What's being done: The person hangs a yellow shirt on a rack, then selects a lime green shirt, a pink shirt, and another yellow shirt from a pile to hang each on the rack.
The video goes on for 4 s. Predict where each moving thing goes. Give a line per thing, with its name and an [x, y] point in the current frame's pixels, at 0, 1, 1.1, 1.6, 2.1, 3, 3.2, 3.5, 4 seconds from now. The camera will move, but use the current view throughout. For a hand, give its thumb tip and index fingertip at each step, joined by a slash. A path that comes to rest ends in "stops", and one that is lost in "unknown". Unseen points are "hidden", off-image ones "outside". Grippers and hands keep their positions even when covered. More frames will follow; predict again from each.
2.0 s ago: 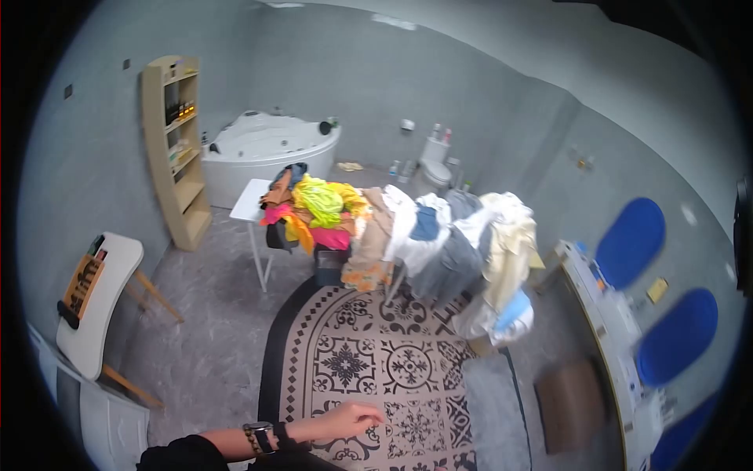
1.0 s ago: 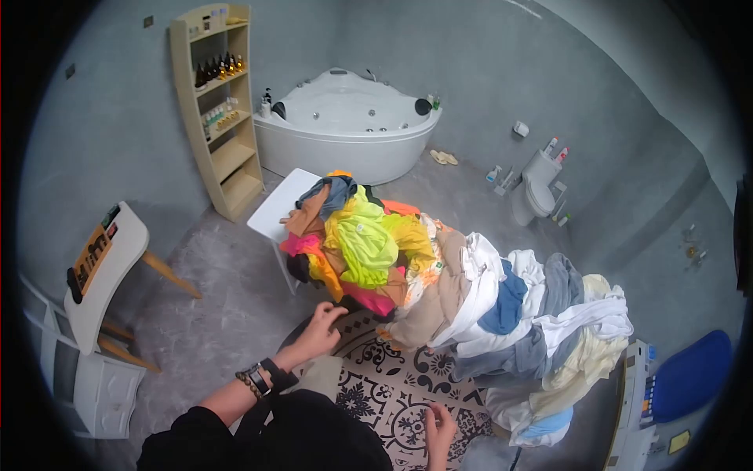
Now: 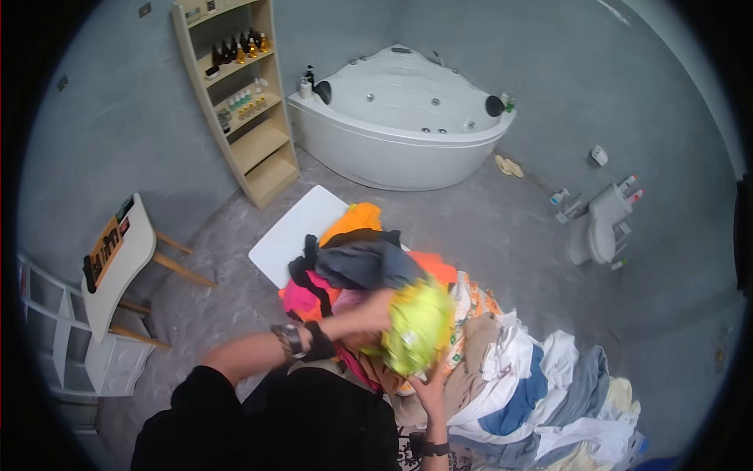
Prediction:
light lime green T-shirt: [416, 326] [484, 377] [495, 374] [512, 406] outside outside outside hidden hidden
bunch of yellow, brown and grey clothes: [371, 283] [470, 324] [470, 324] [470, 324] [470, 324] hidden hidden hidden hidden
left hand: [413, 326]/[422, 306] [321, 304]/[328, 294] [337, 304]/[345, 296] [479, 379]/[503, 372] [473, 442]/[491, 453] outside outside unknown
right hand: [406, 378]/[442, 352] [491, 410]/[496, 405] [515, 410]/[520, 402] [540, 468]/[542, 454] outside outside outside unknown

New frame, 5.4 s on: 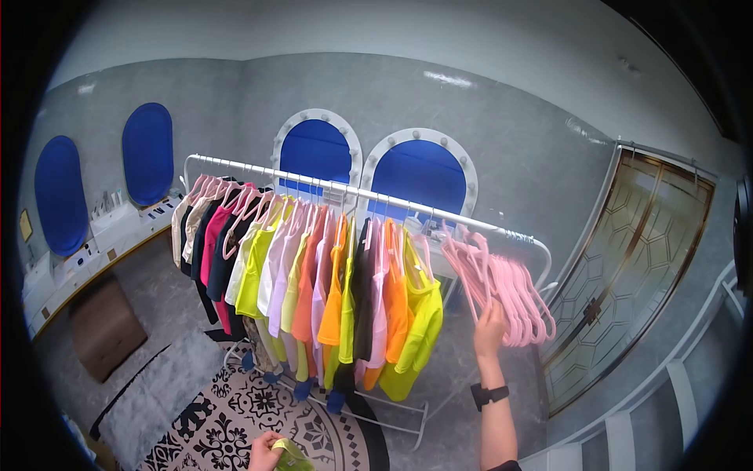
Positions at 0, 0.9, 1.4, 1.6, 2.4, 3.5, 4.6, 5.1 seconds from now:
light lime green T-shirt: [292, 457] [300, 418] [303, 424] [286, 428] [324, 433] [332, 440] [284, 409] [284, 414]
pink plastic hanger: [471, 268] [441, 432] [354, 438] [339, 460] [379, 453] [388, 455] [345, 437] [335, 438]
left hand: [284, 444]/[284, 439] [299, 396]/[287, 395] [301, 411]/[298, 411] [326, 428]/[324, 428] [291, 407]/[282, 397] [288, 412]/[279, 413] [316, 425]/[304, 425] [311, 431]/[304, 433]
right hand: [488, 306]/[488, 302] [477, 456]/[475, 458] [382, 448]/[383, 450] [349, 456]/[350, 456] [391, 458]/[391, 457] [400, 461]/[403, 461] [376, 449]/[375, 447] [365, 451]/[366, 449]

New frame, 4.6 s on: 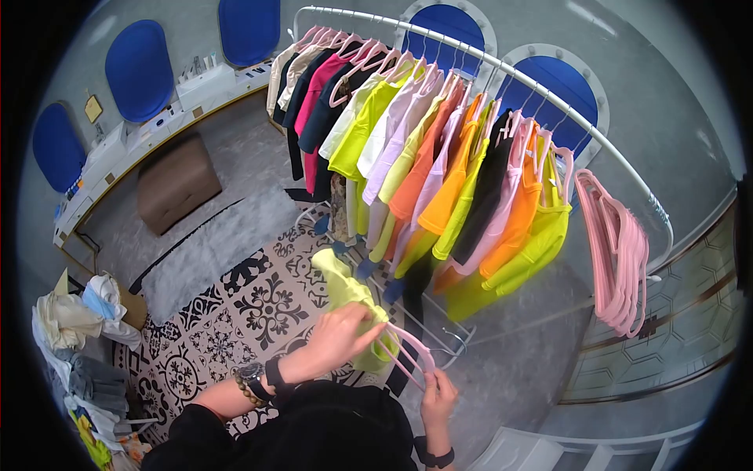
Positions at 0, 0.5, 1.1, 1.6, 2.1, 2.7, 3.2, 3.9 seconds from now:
light lime green T-shirt: [351, 297] [346, 301] [333, 301] [355, 337] [372, 336] [346, 343] [370, 356] [364, 345]
pink plastic hanger: [402, 347] [391, 346] [385, 343] [395, 354] [413, 341] [352, 328] [396, 356] [435, 360]
left hand: [380, 328]/[366, 323] [370, 330]/[360, 330] [361, 325]/[354, 327] [376, 338]/[369, 321] [370, 332]/[365, 323] [309, 321]/[311, 314] [353, 344]/[351, 334] [265, 292]/[274, 287]
right hand: [428, 373]/[428, 371] [417, 373]/[419, 370] [412, 371]/[413, 368] [419, 371]/[419, 368] [448, 366]/[443, 368] [446, 358]/[444, 346] [423, 369]/[422, 364] [483, 376]/[484, 372]

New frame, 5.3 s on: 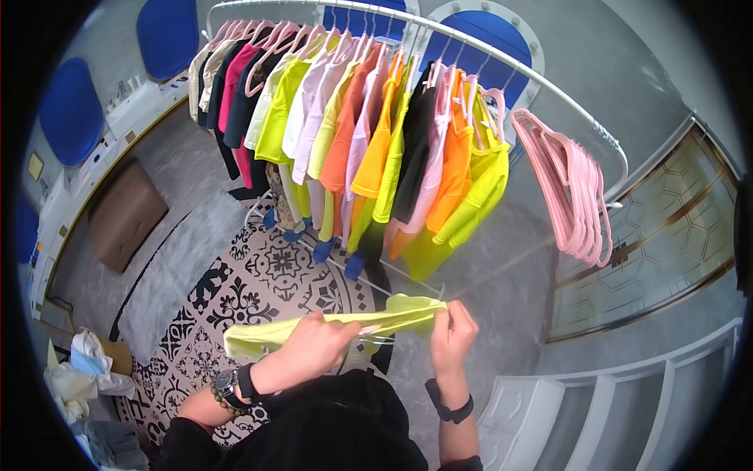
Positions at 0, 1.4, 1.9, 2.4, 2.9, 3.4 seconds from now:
light lime green T-shirt: [353, 323] [380, 330] [340, 334] [343, 324] [458, 338] [518, 308]
pink plastic hanger: [367, 330] [352, 315] [358, 308] [387, 310] [505, 308] [574, 234]
left hand: [339, 341]/[348, 334] [330, 318]/[325, 319] [295, 321]/[302, 291] [257, 290]/[263, 285] [305, 327]/[309, 309] [302, 349]/[305, 335]
right hand: [442, 307]/[443, 317] [471, 335]/[472, 327] [429, 334]/[431, 331] [458, 338]/[462, 335] [530, 383]/[527, 376] [575, 334]/[574, 305]

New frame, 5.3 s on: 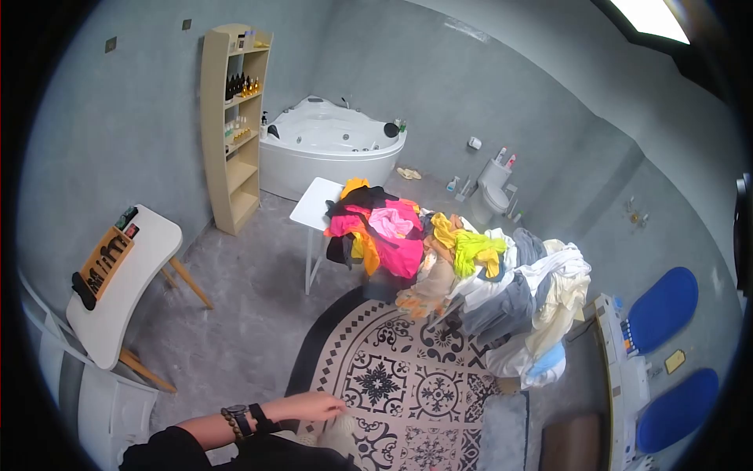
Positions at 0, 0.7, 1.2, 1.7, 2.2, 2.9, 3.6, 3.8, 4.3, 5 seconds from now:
hot pink shirt: [398, 251] [398, 251] [401, 255] [404, 254] [445, 189] [463, 170] [509, 263] [515, 302] [486, 403] outside
left hand: [339, 406]/[343, 405] [412, 272]/[414, 266] [406, 263]/[403, 265] [404, 257]/[401, 259] [470, 190]/[473, 193] [492, 165]/[495, 164] [509, 248]/[512, 252] [498, 299]/[510, 308] [531, 383]/[531, 377] outside
right hand: [430, 466]/[432, 463] [466, 370]/[471, 367] [465, 365]/[467, 369] [460, 340]/[461, 343] [468, 321]/[467, 327] [472, 292]/[472, 292] [513, 297]/[517, 295] [524, 331]/[523, 331] [438, 461]/[431, 459] outside

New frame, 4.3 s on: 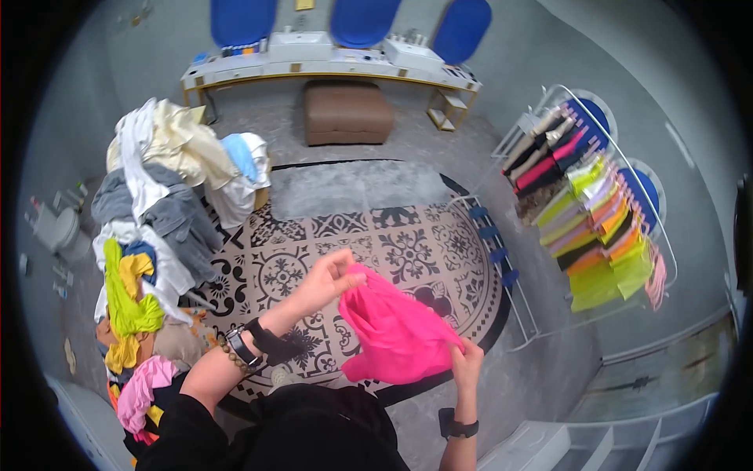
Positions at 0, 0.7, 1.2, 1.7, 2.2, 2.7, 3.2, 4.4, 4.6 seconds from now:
hot pink shirt: [394, 333] [564, 370] [598, 307] [594, 293] [619, 290] [627, 282] [625, 270] [624, 299] [619, 291]
left hand: [365, 278]/[354, 277] [528, 323]/[527, 313] [591, 307]/[581, 312] [604, 304]/[598, 306] [618, 255]/[617, 262] [594, 242]/[594, 248] [587, 231]/[587, 236] [599, 285]/[599, 287] [608, 277]/[607, 278]
right hand: [451, 343]/[449, 348] [565, 417]/[559, 414] [576, 365]/[583, 377] [572, 320]/[575, 317] [596, 349]/[597, 345] [632, 322]/[629, 321] [635, 308]/[631, 307] [633, 332]/[632, 331] [620, 330]/[618, 329]

